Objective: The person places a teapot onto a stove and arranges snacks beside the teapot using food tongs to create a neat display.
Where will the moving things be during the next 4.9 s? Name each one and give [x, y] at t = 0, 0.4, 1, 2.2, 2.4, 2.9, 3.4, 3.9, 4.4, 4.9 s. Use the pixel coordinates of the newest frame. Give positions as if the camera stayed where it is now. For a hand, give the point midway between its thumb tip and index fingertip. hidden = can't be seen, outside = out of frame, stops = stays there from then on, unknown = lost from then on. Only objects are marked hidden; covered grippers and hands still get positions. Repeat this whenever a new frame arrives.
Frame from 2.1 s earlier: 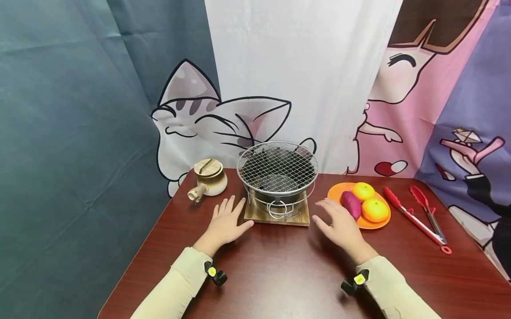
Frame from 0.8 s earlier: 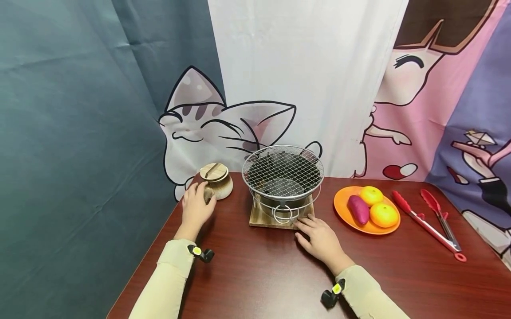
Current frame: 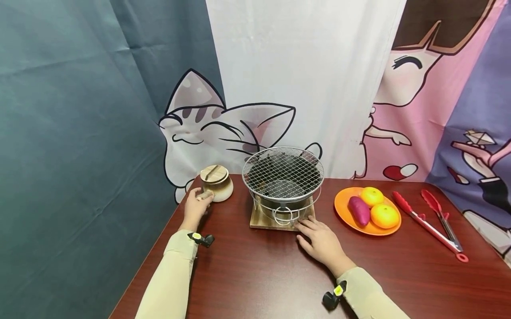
beige ceramic teapot: [216, 184] [217, 184] [218, 185] [217, 181] [217, 176] [215, 166] [216, 155] [221, 145] [228, 140] [239, 135]
left hand: [204, 192] [207, 194] [207, 195] [207, 192] [206, 186] [203, 176] [203, 165] [206, 156] [215, 150] [226, 145]

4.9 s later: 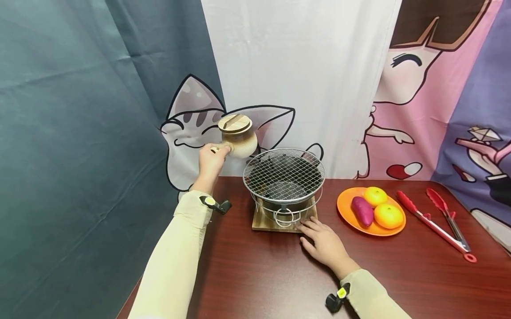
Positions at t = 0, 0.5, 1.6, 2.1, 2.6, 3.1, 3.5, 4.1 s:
beige ceramic teapot: [238, 137] [248, 138] [265, 141] [268, 143] stops
left hand: [226, 148] [235, 147] [251, 150] [253, 152] [253, 153] [254, 154] [253, 154] [238, 156]

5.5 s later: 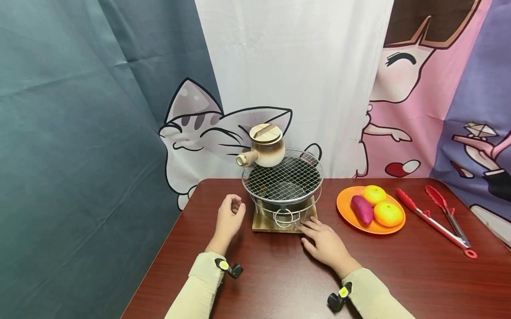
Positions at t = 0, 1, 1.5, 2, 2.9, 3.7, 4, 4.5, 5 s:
left hand: [241, 203] [275, 227] [278, 231] stops

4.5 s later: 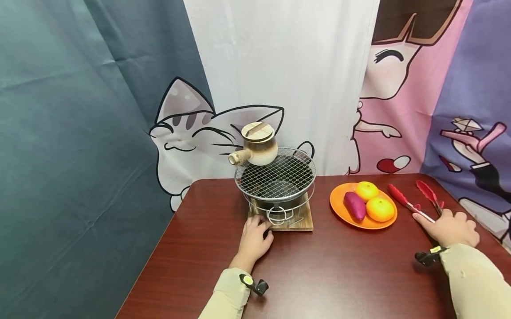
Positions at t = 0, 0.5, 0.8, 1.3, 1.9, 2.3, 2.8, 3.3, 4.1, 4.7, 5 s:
red food tongs: [430, 213] [436, 212] [446, 207] [445, 197] [434, 208] [427, 216] [423, 220] [428, 217] [427, 200] [412, 177] [398, 168]
orange mandarin: [380, 209] [380, 209] [380, 209] [380, 209] [380, 209] [380, 209] [379, 210] [383, 207] [381, 190] [366, 170] [353, 163]
right hand: [436, 218] [444, 218] [454, 214] [454, 207] [448, 215] [441, 223] [437, 226] [443, 223] [441, 202] [424, 179] [409, 171]

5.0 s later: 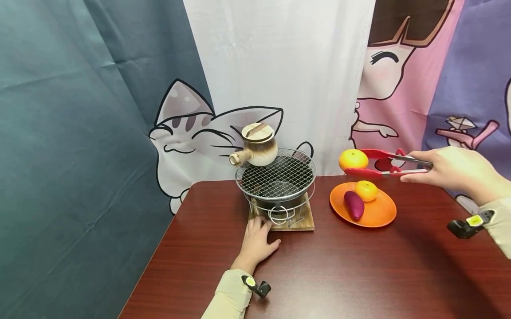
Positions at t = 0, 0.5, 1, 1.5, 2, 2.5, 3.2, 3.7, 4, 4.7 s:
red food tongs: [398, 164] [377, 151] [360, 144] [347, 142] [330, 145] [321, 153] [318, 156] [327, 152] [344, 149] [392, 164]
orange mandarin: [353, 161] [335, 149] [319, 140] [310, 138] [296, 142] [291, 150] [289, 154] stops
right hand: [408, 168] [385, 153] [367, 145] [354, 143] [334, 147] [327, 156] [322, 158] [331, 153] [349, 150] [400, 168]

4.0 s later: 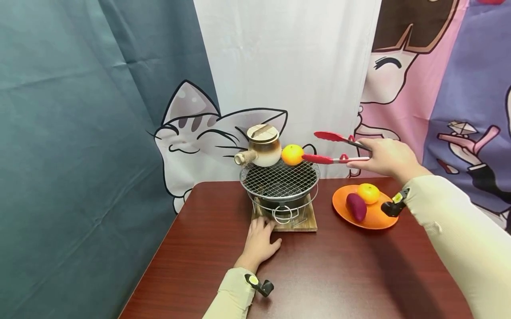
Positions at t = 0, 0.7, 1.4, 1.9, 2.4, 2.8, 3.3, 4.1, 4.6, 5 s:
red food tongs: [348, 151] [395, 166] [407, 188] [400, 197] [397, 202] [396, 202] [399, 197] [391, 178] [380, 168] [368, 164]
orange mandarin: [368, 193] [368, 193] [368, 193] [368, 193] [369, 194] [369, 194] [370, 189] [359, 171] [346, 162] [334, 160]
right hand: [353, 152] [403, 171] [414, 192] [407, 201] [404, 207] [404, 208] [405, 202] [397, 181] [386, 171] [375, 168]

